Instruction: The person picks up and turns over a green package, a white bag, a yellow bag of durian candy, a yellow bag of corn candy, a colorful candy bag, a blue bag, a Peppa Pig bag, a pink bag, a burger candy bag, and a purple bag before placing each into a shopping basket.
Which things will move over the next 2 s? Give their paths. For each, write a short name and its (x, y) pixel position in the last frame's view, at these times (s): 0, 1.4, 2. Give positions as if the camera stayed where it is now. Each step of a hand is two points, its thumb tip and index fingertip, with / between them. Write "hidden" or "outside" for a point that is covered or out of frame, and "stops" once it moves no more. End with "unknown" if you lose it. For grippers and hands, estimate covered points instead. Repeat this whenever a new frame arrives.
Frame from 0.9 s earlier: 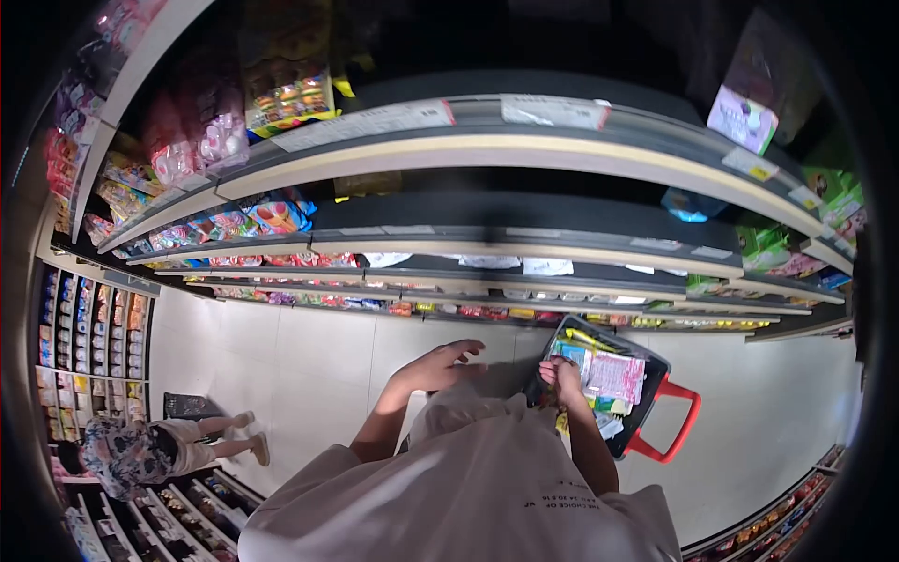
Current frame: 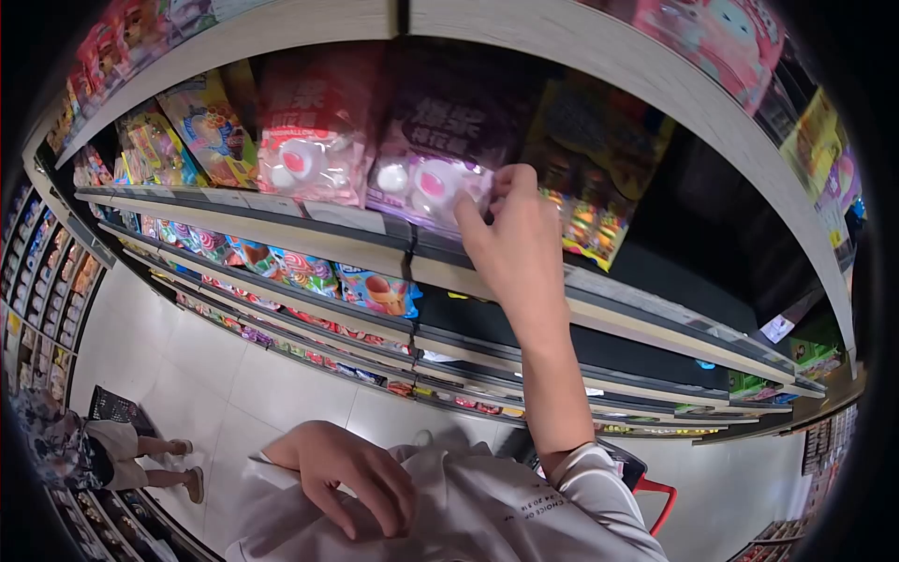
purple marshmallow bag: (442, 143) (645, 424) (711, 502)
left hand: (367, 537)/(391, 536) (618, 464)/(630, 406) (697, 517)/(710, 482)
right hand: (472, 196)/(508, 191) (646, 474)/(651, 449) (697, 534)/(704, 519)

